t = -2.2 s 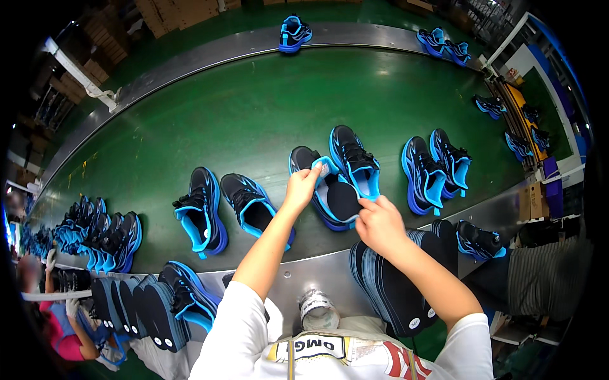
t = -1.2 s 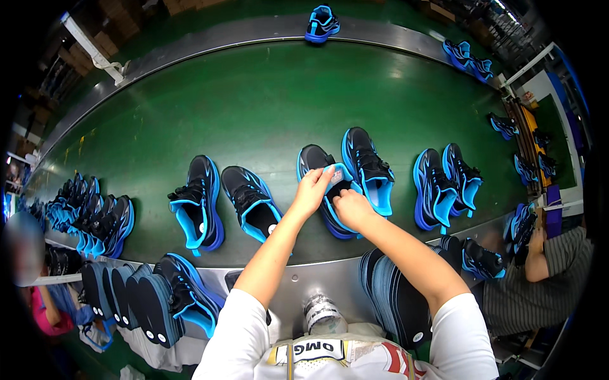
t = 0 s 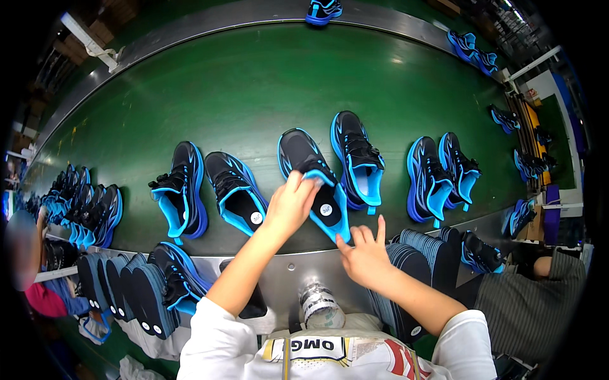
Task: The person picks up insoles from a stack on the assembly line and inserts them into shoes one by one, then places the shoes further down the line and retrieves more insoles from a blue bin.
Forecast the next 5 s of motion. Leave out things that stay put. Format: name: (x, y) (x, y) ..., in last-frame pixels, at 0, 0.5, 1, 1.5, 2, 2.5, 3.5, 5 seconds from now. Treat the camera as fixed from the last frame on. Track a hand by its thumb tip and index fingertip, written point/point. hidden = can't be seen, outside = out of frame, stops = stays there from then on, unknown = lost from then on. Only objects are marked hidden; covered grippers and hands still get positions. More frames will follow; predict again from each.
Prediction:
black and blue sneaker: (357, 160) (357, 160) (357, 160) (363, 178) (359, 180) (355, 179) (359, 184) (352, 182)
black insole with blue underside: hidden (438, 268) (451, 276) (490, 232) (369, 186) (364, 187) (359, 187) (401, 202)
black insole with blue underside: (425, 292) (425, 292) (425, 292) (425, 292) (425, 292) (425, 292) (425, 292) (440, 279)
left hand: (315, 190)/(310, 186) (272, 170)/(268, 166) (360, 156)/(349, 158) (374, 164)/(359, 155) (372, 155)/(353, 166) (370, 156)/(350, 168) (367, 158)/(353, 148) (421, 154)/(407, 158)
right hand: (344, 256)/(340, 238) (416, 276)/(427, 254) (437, 314)/(451, 299) (478, 259)/(480, 247) (370, 200)/(373, 200) (373, 209)/(371, 206) (366, 205)/(366, 203) (431, 320)/(447, 305)

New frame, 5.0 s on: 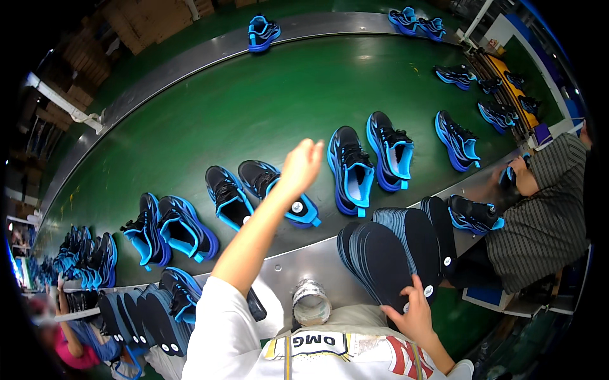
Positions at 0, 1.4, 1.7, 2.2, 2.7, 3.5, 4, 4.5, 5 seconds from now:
black and blue sneaker: (350, 171) (321, 176) (320, 175) (321, 174) (320, 175) (323, 175) (316, 176) (313, 172) (324, 175)
black insole with blue underside: (387, 266) (333, 175) (331, 178) (331, 173) (328, 175) (337, 183) stops
left hand: (324, 148)/(312, 156) (325, 153)/(319, 159) (326, 156)/(317, 158) (328, 157)/(318, 159) (322, 154)/(308, 151) (322, 182)/(321, 176) (327, 177)/(323, 175) (319, 176)/(318, 170) (330, 187)/(329, 182)
right hand: (385, 310)/(403, 293) (346, 192)/(346, 190) (342, 197)/(346, 190) (338, 191)/(339, 191) (338, 191)/(339, 190) (371, 217)/(363, 211) (359, 212)/(352, 200) (326, 216)/(312, 190) (373, 218)/(364, 207)

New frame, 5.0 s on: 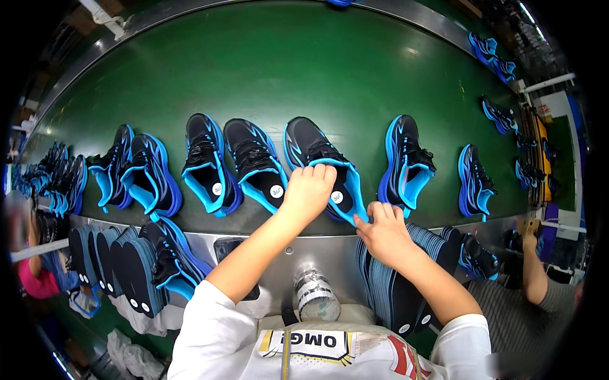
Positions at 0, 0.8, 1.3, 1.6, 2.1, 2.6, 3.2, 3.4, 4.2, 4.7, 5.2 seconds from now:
black and blue sneaker: (405, 165) (405, 165) (405, 165) (393, 167) (377, 170) (376, 169) (373, 170) (372, 169) (381, 169) (385, 170) (410, 182)
black insole with blue underside: hidden (449, 282) (453, 273) (495, 231) (403, 195) (390, 178) (377, 174) (375, 174) (387, 183) stops
left hand: (326, 182)/(326, 176) (296, 139)/(292, 155) (411, 165)/(420, 146) (398, 145)/(393, 131) (386, 152)/(371, 158) (391, 151)/(383, 150) (389, 151)/(381, 154) (386, 151)/(378, 147) (382, 163)/(381, 156) (374, 170)/(377, 167) (405, 261)/(397, 261)
right hand: (362, 235)/(357, 219) (440, 281)/(456, 257) (441, 309)/(458, 294) (483, 255)/(486, 246) (408, 203)/(407, 206) (396, 206)/(397, 201) (380, 192)/(380, 190) (380, 195)/(380, 191) (406, 220)/(400, 207) (404, 234)/(402, 216) (480, 264)/(481, 261)

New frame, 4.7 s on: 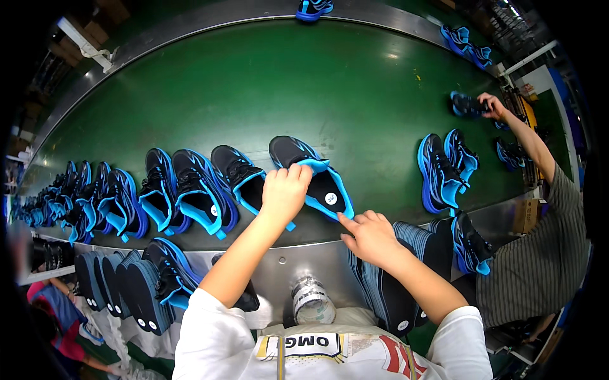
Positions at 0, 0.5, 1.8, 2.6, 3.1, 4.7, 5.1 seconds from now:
black and blue sneaker: (311, 178) (325, 189) hidden hidden hidden hidden hidden
black and blue sneaker: (438, 174) (438, 174) (438, 174) (438, 174) (438, 174) (423, 163) (424, 164)
left hand: (304, 179)/(305, 175) (333, 270)/(324, 271) (336, 281)/(331, 274) (375, 235)/(389, 231) (409, 252)/(399, 242) (323, 323)/(310, 321) (189, 345)/(188, 344)
right hand: (347, 240)/(345, 221) (438, 268)/(439, 264) (412, 275)/(432, 246) (456, 268)/(457, 250) (471, 251)/(477, 234) (427, 183)/(428, 175) (445, 185)/(446, 154)

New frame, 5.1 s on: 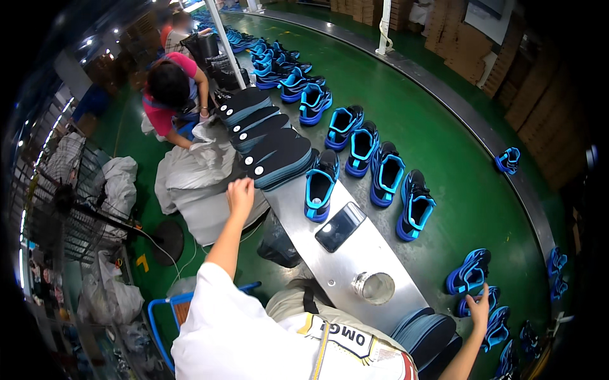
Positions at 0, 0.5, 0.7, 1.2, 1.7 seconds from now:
black insole with blue underside: (267, 146) (270, 144) (261, 136) (449, 255) (476, 339)
black insole with blue underside: (283, 157) (283, 157) (283, 157) (297, 166) (309, 109)
left hand: (253, 184)/(251, 185) (262, 159)/(249, 151) (272, 159)/(261, 154) (279, 187)/(270, 169) (326, 140)/(331, 140)
right hand: (467, 299)/(485, 282) (431, 261)/(447, 238) (327, 221)/(333, 206) (447, 268)/(446, 265) (462, 357)/(460, 358)

